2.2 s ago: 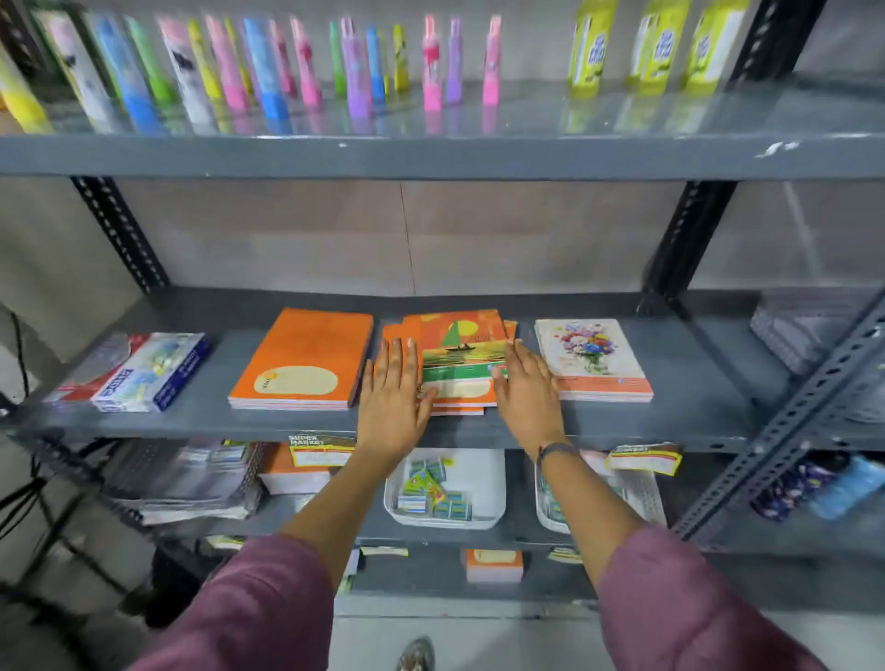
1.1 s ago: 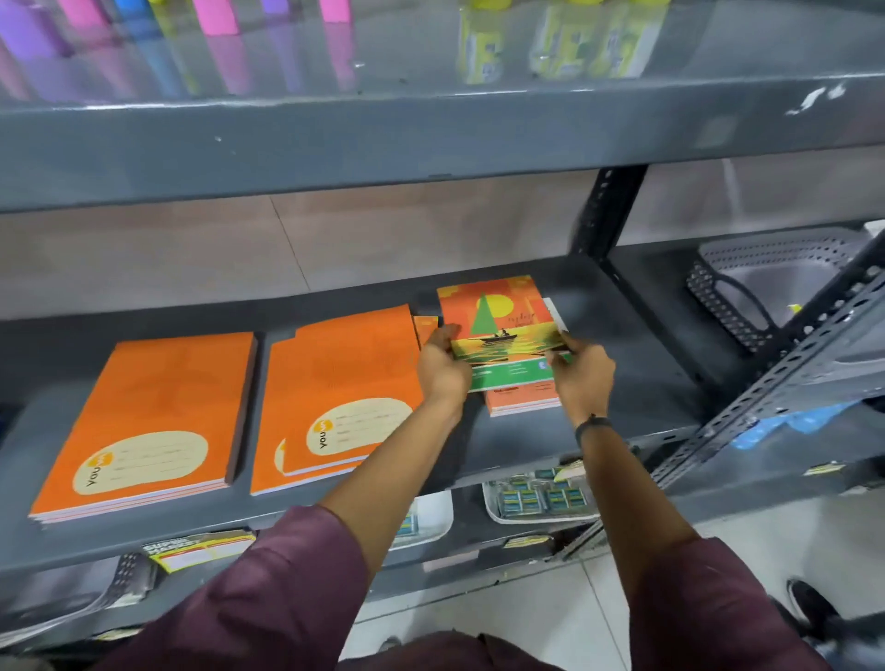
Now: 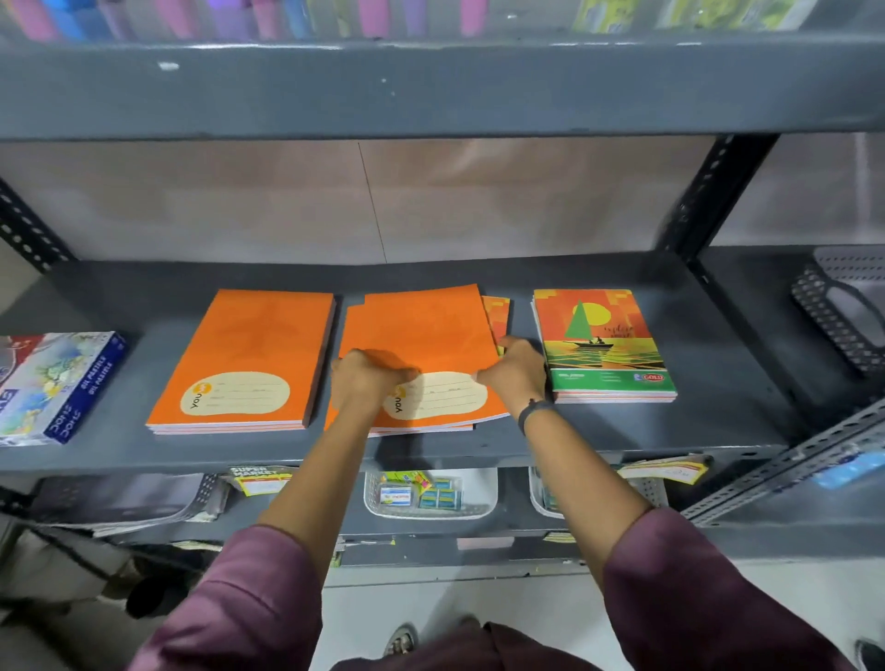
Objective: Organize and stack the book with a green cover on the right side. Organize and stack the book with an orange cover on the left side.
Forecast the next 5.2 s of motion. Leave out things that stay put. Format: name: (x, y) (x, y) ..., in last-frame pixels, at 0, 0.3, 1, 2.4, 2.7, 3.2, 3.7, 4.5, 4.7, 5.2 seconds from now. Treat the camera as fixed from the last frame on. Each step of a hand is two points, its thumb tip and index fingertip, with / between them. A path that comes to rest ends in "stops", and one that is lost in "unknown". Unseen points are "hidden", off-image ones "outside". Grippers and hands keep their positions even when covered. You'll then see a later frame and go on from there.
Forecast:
orange notebooks: (420, 356) (400, 350) (244, 349) (249, 352) (249, 352) (249, 352) (249, 352) hidden hidden hidden
sailboat cover notebooks: (496, 318) (496, 318) (496, 318) (588, 342) (598, 343) stops
orange notebook stack: hidden hidden (392, 365) (392, 365) (392, 365) (403, 363) (421, 356) (258, 348) stops
sailboat cover notebook stack: hidden hidden hidden (485, 329) (485, 329) (485, 329) (485, 329) (485, 329) (395, 346) (429, 348)
left hand: (419, 368)/(381, 368) (375, 354)/(347, 348) (217, 358)/(182, 367) (554, 356)/(552, 325) (490, 339)/(483, 323) (382, 356)/(354, 350) (355, 347)/(355, 327) (217, 339)/(221, 313) (338, 344)/(347, 309) (401, 358)/(397, 347)
right hand: (474, 374)/(493, 355) (439, 371)/(457, 354) (303, 374)/(323, 349) (628, 340)/(635, 333) (582, 318)/(586, 304) (447, 353)/(457, 349) (458, 343)/(460, 344) (347, 331)/(357, 308) (445, 332)/(463, 317) (473, 348)/(489, 340)

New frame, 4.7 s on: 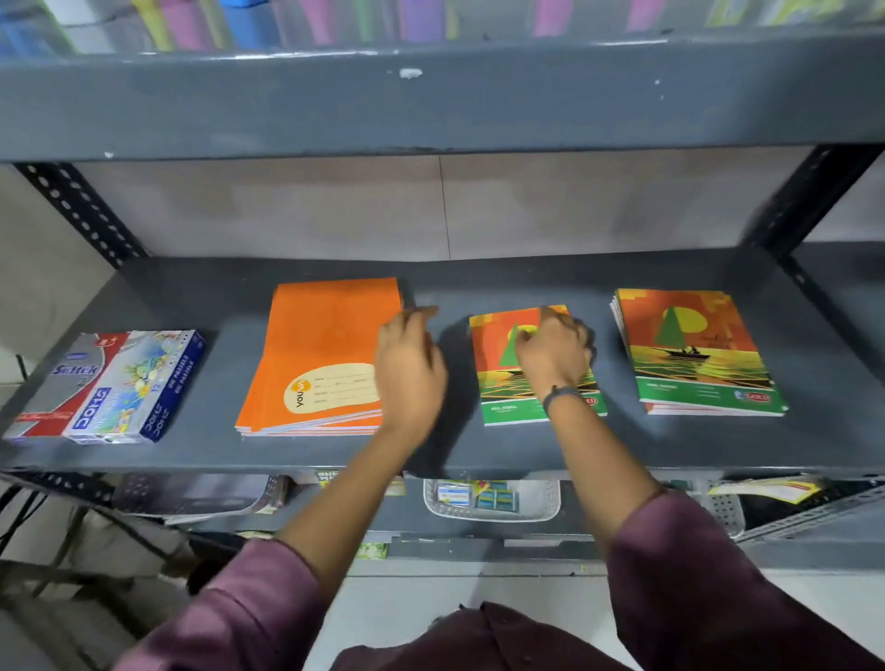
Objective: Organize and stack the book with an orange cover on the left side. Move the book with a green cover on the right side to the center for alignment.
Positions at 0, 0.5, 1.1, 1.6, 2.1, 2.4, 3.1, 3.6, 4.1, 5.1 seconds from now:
sailboat cover notebook stack: (534, 364) (559, 364) (748, 343) (758, 350) (735, 349) (729, 348) (716, 348) (706, 346) stops
left hand: (428, 349)/(436, 313) (483, 362)/(475, 349) (646, 337)/(633, 301) (686, 394)/(648, 361) (678, 416)/(641, 363) (678, 417)/(640, 362) (651, 291)/(662, 317) (633, 295)/(628, 307) (331, 341)/(329, 329) (277, 438)/(270, 372)
right hand: (530, 336)/(546, 320) (557, 353)/(571, 344) (737, 337)/(731, 319) (744, 390)/(732, 363) (754, 426)/(746, 383) (752, 421)/(763, 393) (798, 293)/(734, 325) (784, 278)/(760, 320) (449, 336)/(445, 349) (357, 437)/(375, 397)

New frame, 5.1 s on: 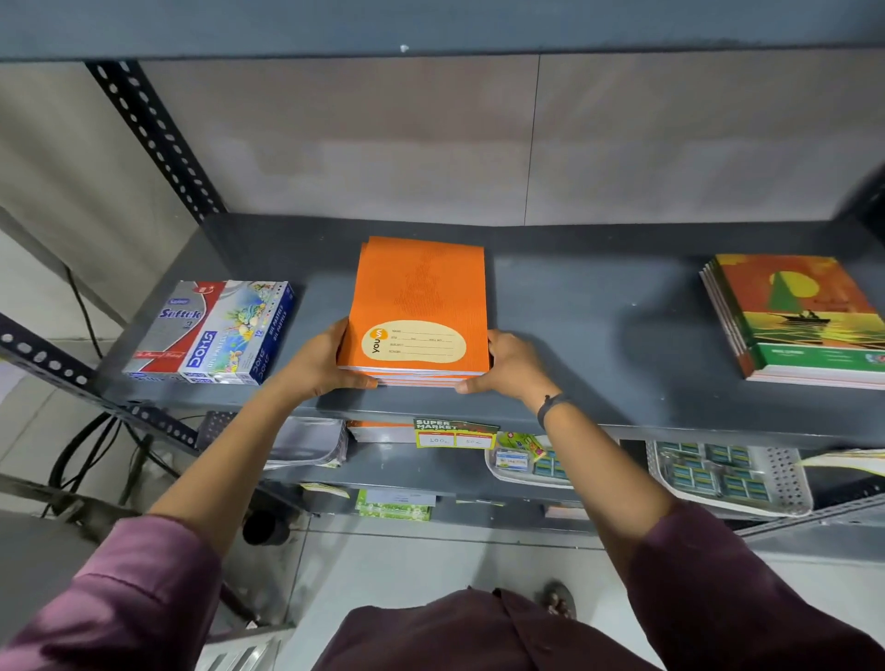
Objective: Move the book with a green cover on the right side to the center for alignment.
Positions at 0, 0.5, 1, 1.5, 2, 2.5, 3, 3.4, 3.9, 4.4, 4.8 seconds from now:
orange notebook stack: (419, 307) (419, 308) (420, 307) (418, 306) (423, 307) (486, 304) stops
sailboat cover notebook stack: (802, 315) (802, 315) (802, 315) (802, 315) (802, 315) (802, 315) (802, 315) (802, 315) (793, 316) (758, 312) (675, 306)
left hand: (377, 386)/(366, 324) (373, 395)/(365, 332) (382, 392)/(368, 328) (375, 392)/(360, 331) (381, 392)/(374, 329) (440, 384)/(438, 325) (457, 381)/(448, 327) (554, 320)/(543, 299) (787, 327)/(751, 334) (762, 318)/(734, 330) (688, 311)/(652, 319)
right hand: (454, 389)/(466, 353) (458, 393)/(478, 362) (451, 393)/(476, 334) (448, 393)/(468, 351) (452, 389)/(472, 342) (522, 387)/(539, 338) (532, 384)/(549, 336) (652, 303)/(660, 286) (881, 294)/(865, 337) (878, 284)/(803, 332) (765, 290)/(737, 338)

